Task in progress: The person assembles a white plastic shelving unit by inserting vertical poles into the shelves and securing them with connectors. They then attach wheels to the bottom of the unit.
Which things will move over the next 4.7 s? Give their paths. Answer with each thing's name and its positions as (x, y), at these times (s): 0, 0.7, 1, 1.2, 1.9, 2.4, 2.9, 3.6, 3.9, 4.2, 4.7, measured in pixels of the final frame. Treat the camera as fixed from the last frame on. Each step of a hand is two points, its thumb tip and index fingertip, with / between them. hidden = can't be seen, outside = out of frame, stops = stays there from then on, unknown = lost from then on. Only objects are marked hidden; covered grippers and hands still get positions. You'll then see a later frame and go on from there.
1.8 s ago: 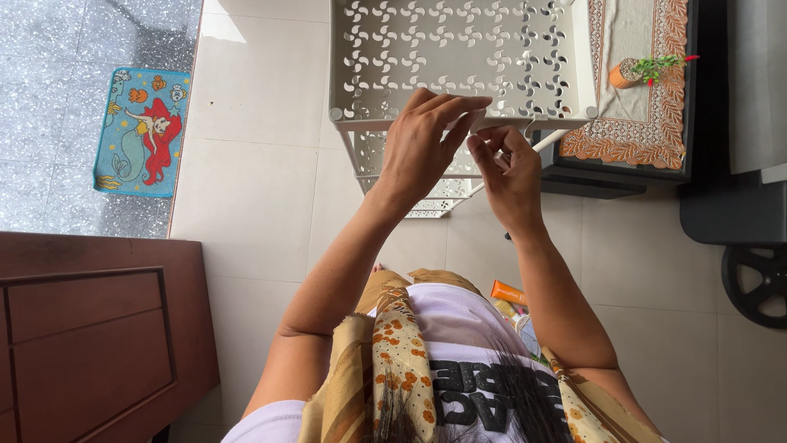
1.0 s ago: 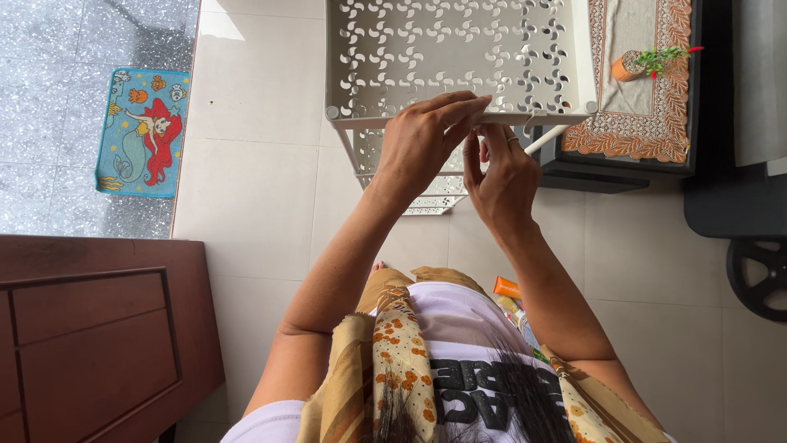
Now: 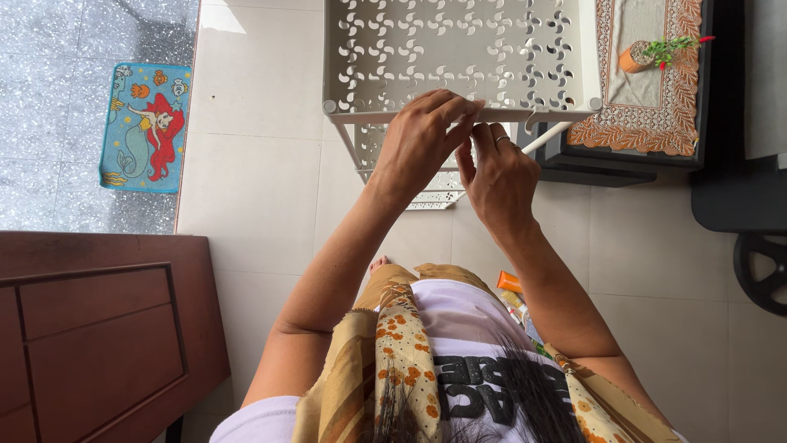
small white plastic hook: hidden (496, 162) (465, 142) (447, 143) (421, 137) (409, 113) (407, 113) (414, 115) (413, 120) (404, 120) hidden
left hand: (474, 121)/(476, 105) (453, 113)/(460, 92) (443, 141)/(444, 112) (438, 149)/(433, 125) (421, 133)/(418, 120) (384, 117)/(387, 102) (393, 118)/(390, 102) (407, 101)/(398, 99) (415, 110)/(400, 108) (413, 112)/(397, 110) (438, 124)/(438, 107)
right hand: (461, 140)/(473, 129) (492, 139)/(477, 135) (464, 153)/(459, 118) (442, 154)/(443, 112) (418, 149)/(435, 141) (404, 130)/(422, 133) (394, 130)/(418, 136) (397, 135)/(417, 131) (397, 143)/(415, 135) (411, 125)/(419, 119) (512, 118)/(519, 107)

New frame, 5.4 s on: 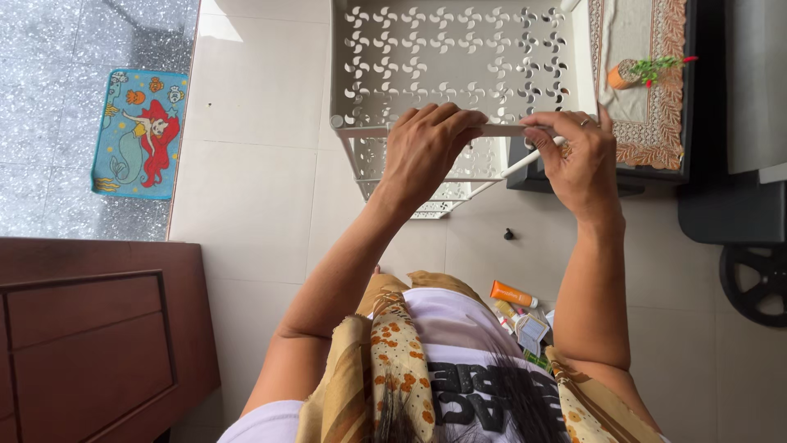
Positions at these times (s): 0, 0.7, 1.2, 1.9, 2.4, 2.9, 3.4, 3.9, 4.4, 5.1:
white plastic shelving unit: (460, 84) (457, 89) (448, 86) (447, 95) (442, 101) (437, 107) (433, 94) (426, 97) (427, 108) (400, 129)
small white plastic hook: (472, 133) (470, 134) (463, 132) (462, 137) (446, 137) (446, 137) (446, 137) (446, 137) (446, 137) hidden
small white plastic hook: hidden hidden hidden (379, 140) hidden hidden hidden (355, 133) (355, 133) hidden
left hand: (480, 130)/(480, 118) (439, 123)/(435, 95) (395, 120)/(389, 120) (380, 135)/(376, 124) (388, 138)/(382, 118) (373, 116)/(373, 116) (379, 115)/(379, 114) (337, 155)/(315, 132) (331, 161)/(331, 157) (387, 214)/(346, 174)
right hand: (523, 128)/(528, 121) (518, 117)/(522, 105) (456, 121)/(468, 121) (461, 133)/(468, 122) (467, 132)/(471, 113) (532, 101)/(511, 100) (450, 122)/(437, 102) (531, 149)/(565, 120) (516, 149)/(517, 143) (434, 207)/(435, 206)

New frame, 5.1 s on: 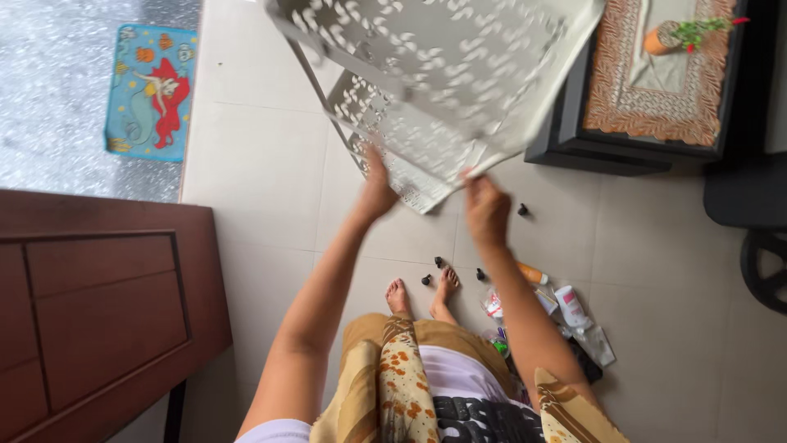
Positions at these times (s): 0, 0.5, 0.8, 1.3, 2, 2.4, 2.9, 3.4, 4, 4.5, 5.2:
white plastic shelving unit: (433, 86) (381, 98) (368, 100) (350, 88) (417, 74) (415, 85) (419, 94) (415, 104) (419, 105) (418, 130) (423, 120)
left hand: (413, 180)/(370, 136) (371, 192)/(369, 186) (344, 164)/(325, 158) (392, 191)/(340, 176) (344, 149)/(339, 142) (340, 140)/(337, 137) (353, 166)/(335, 149) (348, 163)/(343, 152) (343, 165)/(344, 160) (353, 176)/(353, 172) (359, 171)/(358, 170)
right hand: (466, 175)/(466, 174) (440, 176)/(460, 159) (404, 194)/(411, 193) (394, 173)/(392, 162) (469, 124)/(474, 121) (491, 124)/(494, 122) (488, 146)/(490, 131) (475, 135)/(479, 137) (478, 154)/(479, 152) (476, 169)/(474, 167) (477, 159)/(475, 161)

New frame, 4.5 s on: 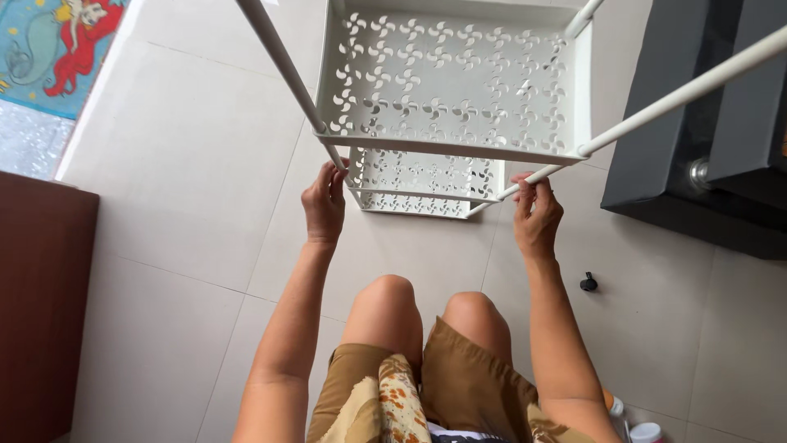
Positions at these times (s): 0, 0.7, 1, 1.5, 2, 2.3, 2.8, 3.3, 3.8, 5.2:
white plastic shelving unit: (448, 105) (453, 98) (451, 107) (453, 137) (463, 125) (459, 147) (461, 157) (449, 202) (415, 213) (426, 179)
left hand: (341, 165)/(343, 159) (351, 162)/(351, 161) (378, 151)/(367, 147) (383, 142)/(379, 139) (398, 129)/(392, 123) (395, 141)/(390, 137) (393, 200)/(374, 180) (385, 247)/(380, 253) (383, 288)/(383, 292) (453, 233)/(451, 214)
right hand: (524, 177)/(520, 176) (522, 168)/(516, 173) (546, 126)/(534, 135) (541, 119)/(531, 118) (529, 134)/(524, 134) (529, 150)/(524, 146) (528, 225)/(537, 213) (508, 251)/(506, 236) (491, 219)/(484, 207) (476, 217)/(475, 204)

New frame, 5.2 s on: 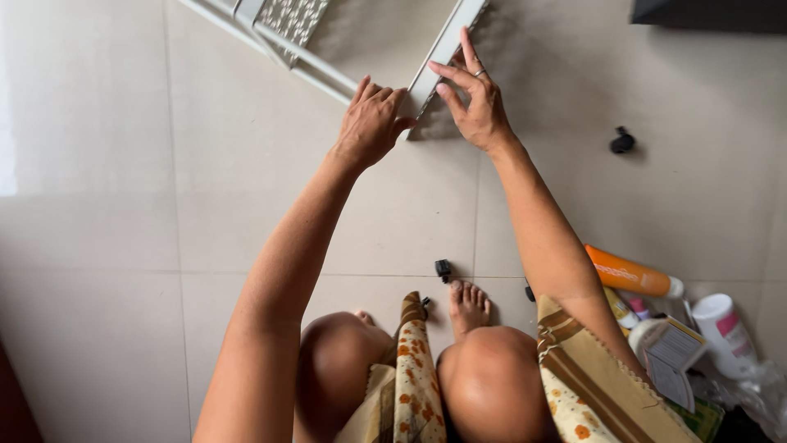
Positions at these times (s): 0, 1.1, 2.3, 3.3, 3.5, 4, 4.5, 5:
white plastic shelving unit: (350, 43) (360, 57) (328, 44) (312, 48) (313, 47) (331, 34) (342, 53) (385, 91)
black caster wheel: (622, 141) (518, 93) (504, 36) (502, 14) (501, 15) outside hidden hidden
left hand: (415, 121)/(405, 92) (406, 135)/(406, 117) (420, 100)/(407, 64) (439, 58)/(447, 7) (428, 60)/(448, 5) (415, 87)/(402, 30) (352, 141)/(353, 99) (394, 134)/(392, 88)
right hand: (443, 87)/(437, 66) (513, 92)/(516, 81) (500, 35)/(501, 21) (488, 15)/outside (490, 16)/outside outside (480, 75)/(510, 31) (443, 270)/(442, 253)

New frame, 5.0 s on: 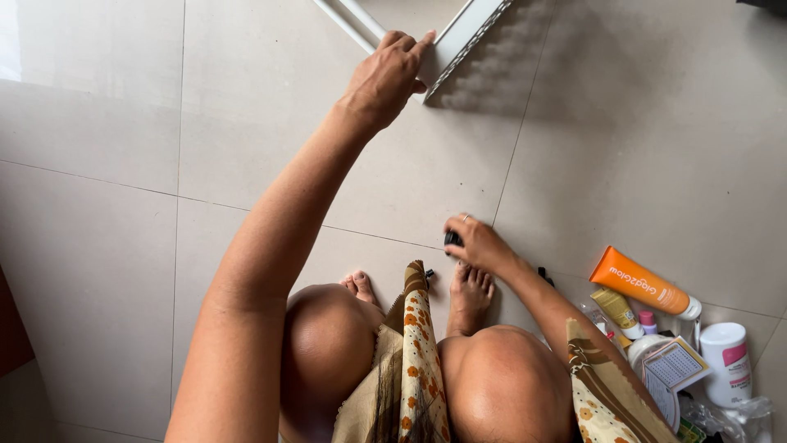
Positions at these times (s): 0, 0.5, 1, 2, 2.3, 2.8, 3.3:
black caster wheel: (453, 240) (476, 111) (473, 100) (464, 100) (464, 98) stops
left hand: (420, 83)/(428, 29) (434, 87)/(440, 28) (435, 85)/(444, 26) (435, 84)/(445, 25) (437, 82)/(445, 22) (438, 79)/(448, 34) (441, 81)/(439, 64)
right hand: (444, 248)/(446, 230) (468, 127)/(478, 101) (476, 100)/(471, 99) (481, 84)/(468, 96) (474, 87)/(466, 96) (473, 94)/(466, 82) (456, 101)/(462, 77)

